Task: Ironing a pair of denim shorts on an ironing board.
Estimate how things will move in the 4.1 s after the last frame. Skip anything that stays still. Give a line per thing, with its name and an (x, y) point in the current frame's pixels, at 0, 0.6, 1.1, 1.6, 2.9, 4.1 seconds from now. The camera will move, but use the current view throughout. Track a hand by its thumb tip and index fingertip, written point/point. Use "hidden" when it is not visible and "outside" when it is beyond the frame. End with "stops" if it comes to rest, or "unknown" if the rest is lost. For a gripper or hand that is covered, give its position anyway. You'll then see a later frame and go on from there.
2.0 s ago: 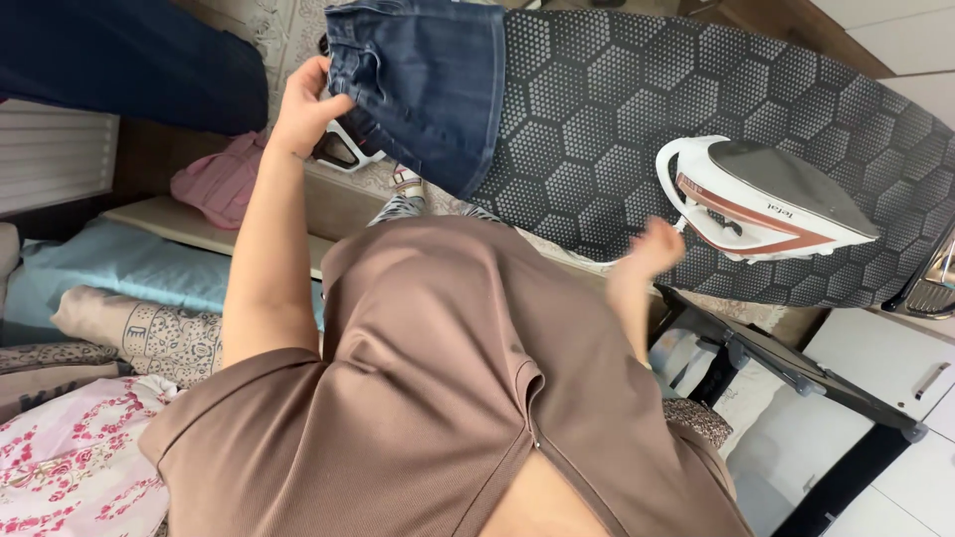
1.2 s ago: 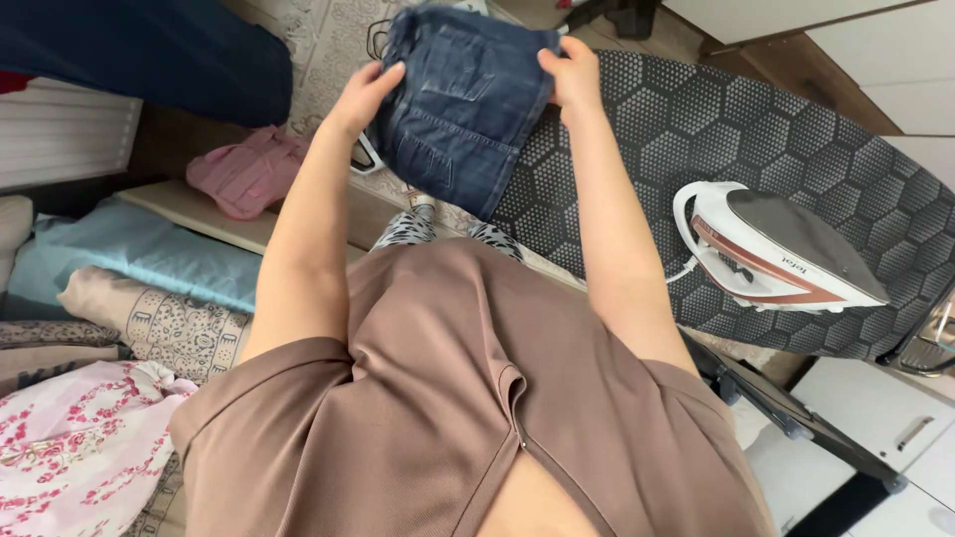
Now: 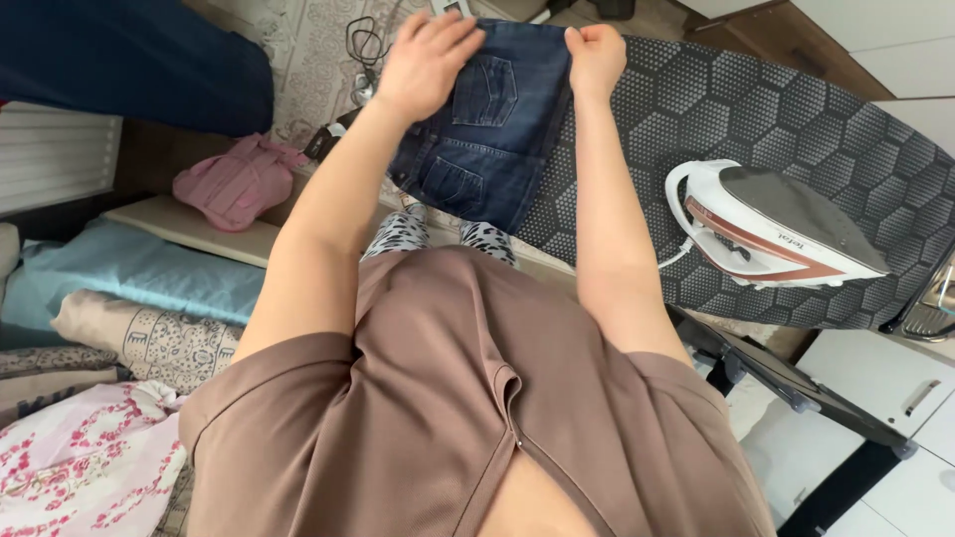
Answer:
blue denim shorts: (485, 127) (482, 121) (467, 105) (478, 110) (445, 133) (462, 123)
white and copper steam iron: (773, 227) (773, 227) (773, 227) (775, 186) (487, 100) (501, 110)
left hand: (456, 59)/(468, 28) (466, 85)/(470, 31) (513, 191)/(527, 119) (473, 120)/(475, 113) (377, 64)/(364, 71) (293, 80)/(297, 81)
right hand: (569, 32)/(580, 42) (529, 165)/(555, 159) (663, 231)/(674, 242) (720, 221)/(753, 207) (507, 113)/(519, 92) (526, 124)/(526, 109)

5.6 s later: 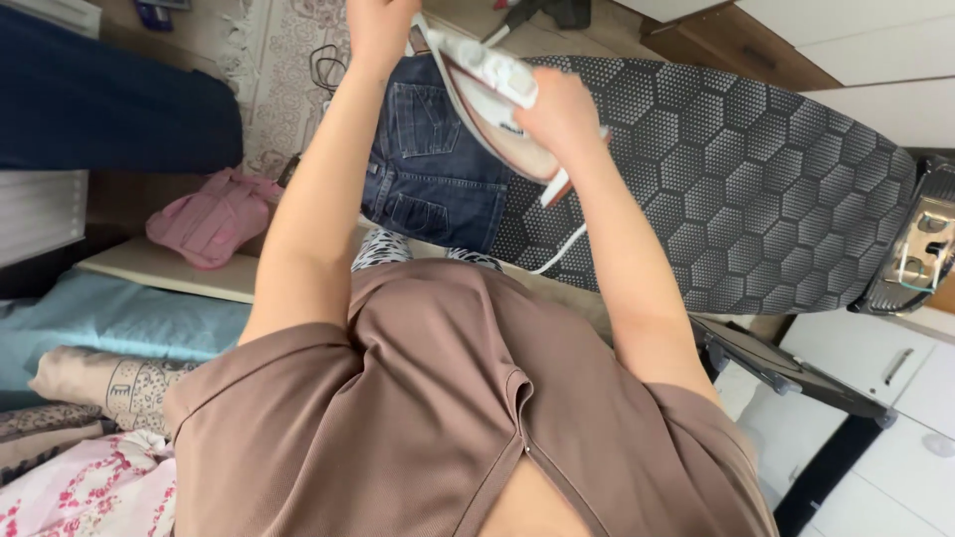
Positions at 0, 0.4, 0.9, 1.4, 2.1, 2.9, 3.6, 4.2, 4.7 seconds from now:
blue denim shorts: (433, 161) (433, 161) (427, 161) (426, 159) (406, 128) (413, 141) (426, 146) stops
white and copper steam iron: (500, 107) (513, 97) (532, 159) (700, 158) (714, 243) (714, 233) stops
left hand: outside/(402, 2) (341, 82)/(328, 74) (363, 138)/(334, 135) (366, 161)/(362, 152) (343, 67)/(344, 58) (333, 102)/(330, 99) (356, 203)/(348, 187) (358, 173)/(339, 112) unknown
right hand: (519, 110)/(525, 86) (534, 88)/(546, 69) (557, 157)/(560, 132) (700, 195)/(738, 178) (663, 256)/(695, 248) (488, 103)/(507, 106) (500, 135)/(511, 140) (493, 151)/(507, 148) (468, 213)/(482, 215)

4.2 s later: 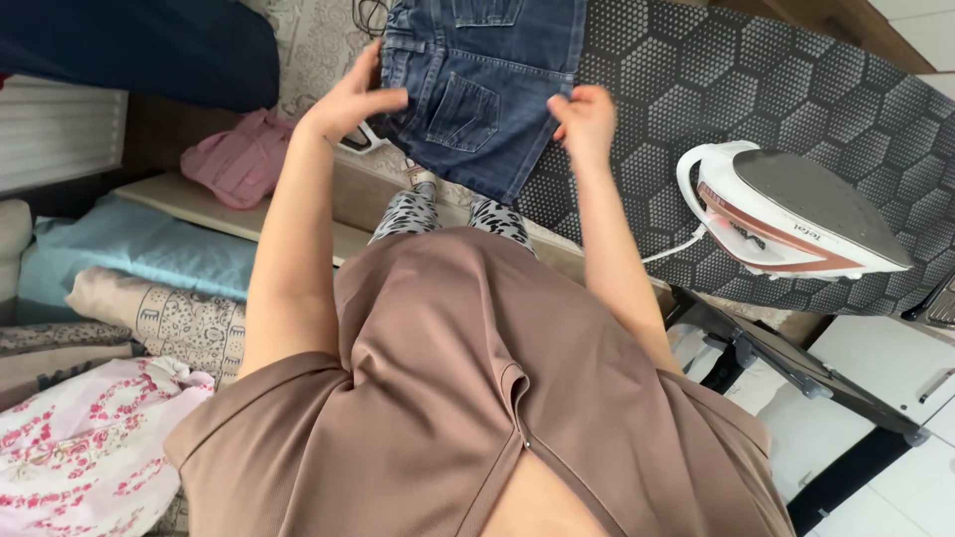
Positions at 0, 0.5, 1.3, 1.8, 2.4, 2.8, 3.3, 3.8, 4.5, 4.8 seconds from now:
blue denim shorts: (480, 87) (483, 83) (493, 85) (504, 97) (482, 87) (482, 87) (472, 80) (460, 85) (470, 85) (470, 85)
white and copper steam iron: (788, 212) (788, 212) (788, 212) (788, 212) (783, 215) (769, 140) (542, 162) (516, 123) (482, 140) (496, 161)
right hand: (552, 101)/(567, 98) (516, 168)/(530, 171) (562, 82)/(578, 83) (518, 218)/(510, 194) (720, 229)/(744, 229) (733, 206)/(761, 187) (568, 180)/(581, 159) (539, 133)/(553, 109) (513, 151)/(518, 129) (526, 169)/(526, 148)

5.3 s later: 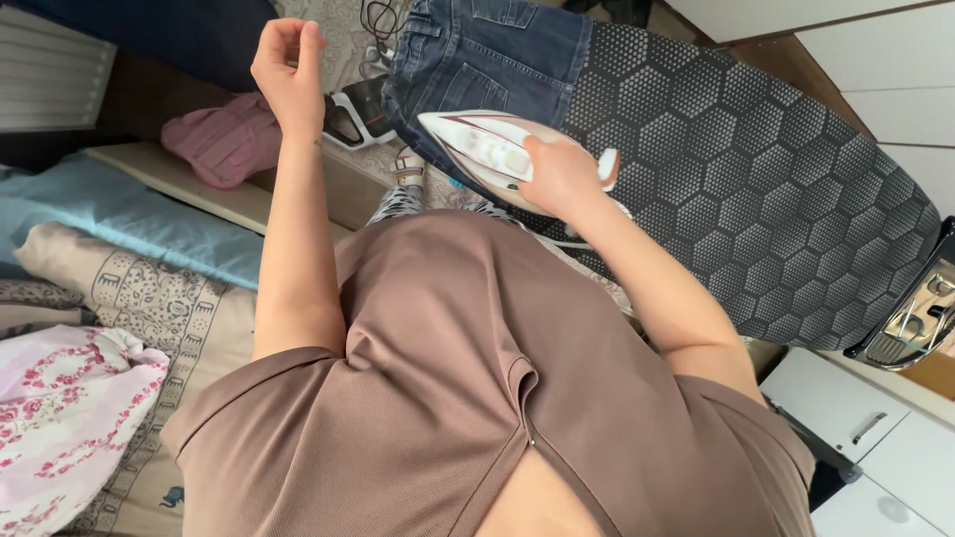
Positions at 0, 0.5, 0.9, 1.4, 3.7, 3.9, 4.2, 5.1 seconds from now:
blue denim shorts: (485, 82) (485, 83) (483, 74) (469, 84) (874, 284) (773, 190) (747, 181) (661, 159)
white and copper steam iron: (504, 158) (565, 164) (559, 150) (529, 98) (880, 275) stops
left hand: (312, 26)/(311, 36) (427, 38)/(397, 31) (430, 22)/(421, 4) (399, 6)/(383, 4) (841, 206)/(875, 200) unknown
right hand: (528, 175)/(530, 152) (585, 184)/(596, 163) (567, 177)/(580, 155) (539, 125)/(548, 100) (799, 253)/(873, 217) (866, 226)/(914, 212) (937, 187)/(954, 174) (626, 233)/(661, 192)

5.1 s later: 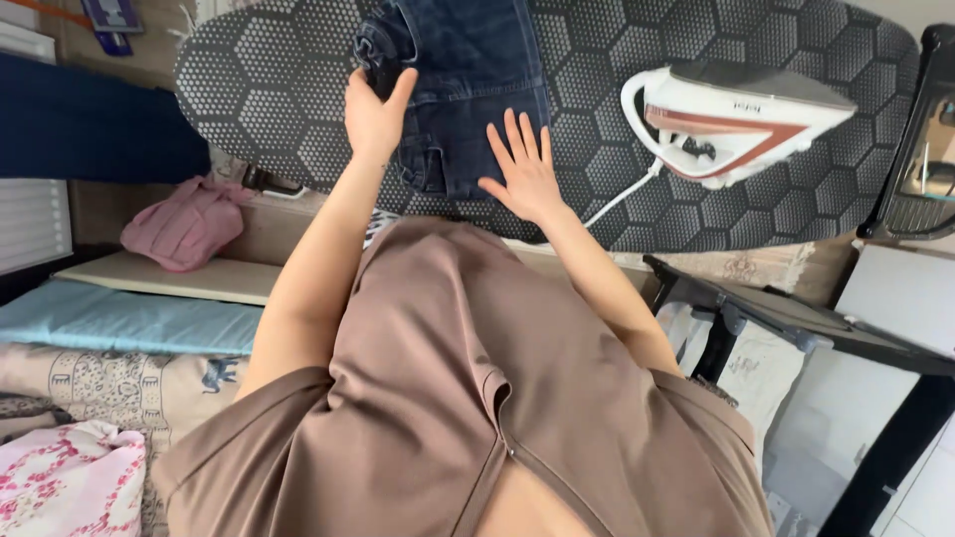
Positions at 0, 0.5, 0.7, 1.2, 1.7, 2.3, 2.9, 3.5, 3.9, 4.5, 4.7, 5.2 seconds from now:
blue denim shorts: (466, 92) (461, 99) (447, 108) (451, 101) (438, 96) (445, 108) (440, 103) (444, 106) (444, 106) (446, 110) (438, 108) (441, 104)
white and copper steam iron: (734, 125) (734, 125) (734, 125) (734, 125) (734, 125) (671, 85) (458, 172) (452, 189) (457, 203) (523, 157) (508, 137) (537, 119)
left hand: (409, 76)/(363, 61) (388, 59)/(374, 46) (392, 28)/outside (477, 128)/(481, 61) (533, 141)/(534, 73) (385, 136)/(374, 116) (344, 101)/(321, 98) (298, 74)/(276, 67) (364, 66)/(336, 45) (420, 28)/(385, 5) (418, 24)/outside (435, 30)/outside
right hand: (481, 183)/(489, 126) (508, 48)/(528, 35) (517, 113)/(525, 100) (553, 91)/(562, 75) (599, 156)/(621, 151) (666, 139)/(689, 118) (473, 185)/(486, 164) (469, 206)/(476, 184) (479, 227)/(478, 210) (544, 177)/(549, 153) (522, 153)/(529, 125) (550, 130)/(565, 110)

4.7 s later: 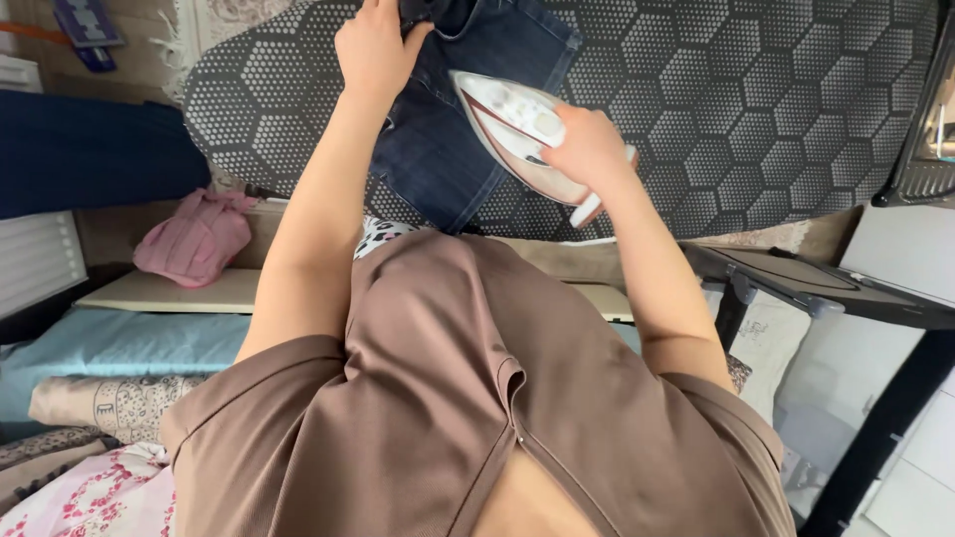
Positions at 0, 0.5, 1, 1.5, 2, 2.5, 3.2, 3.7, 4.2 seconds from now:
blue denim shorts: (455, 112) (457, 107) (460, 104) (453, 102) (475, 91) (547, 107) (642, 350) (707, 473) outside
white and copper steam iron: (530, 137) (557, 116) (569, 111) (606, 113) (764, 75) (728, 116) (728, 124) stops
left hand: (427, 25)/outside (444, 30)/outside (433, 5)/outside (413, 50)/(376, 52) (451, 47)/(439, 18) (532, 89)/(544, 53) (670, 273)/(672, 232) unknown
right hand: (545, 153)/(550, 123) (572, 127)/(585, 104) (587, 119)/(602, 100) (635, 121)/(651, 106) (739, 116)/(785, 91) (698, 165)/(733, 156) (703, 441)/(713, 447) outside outside

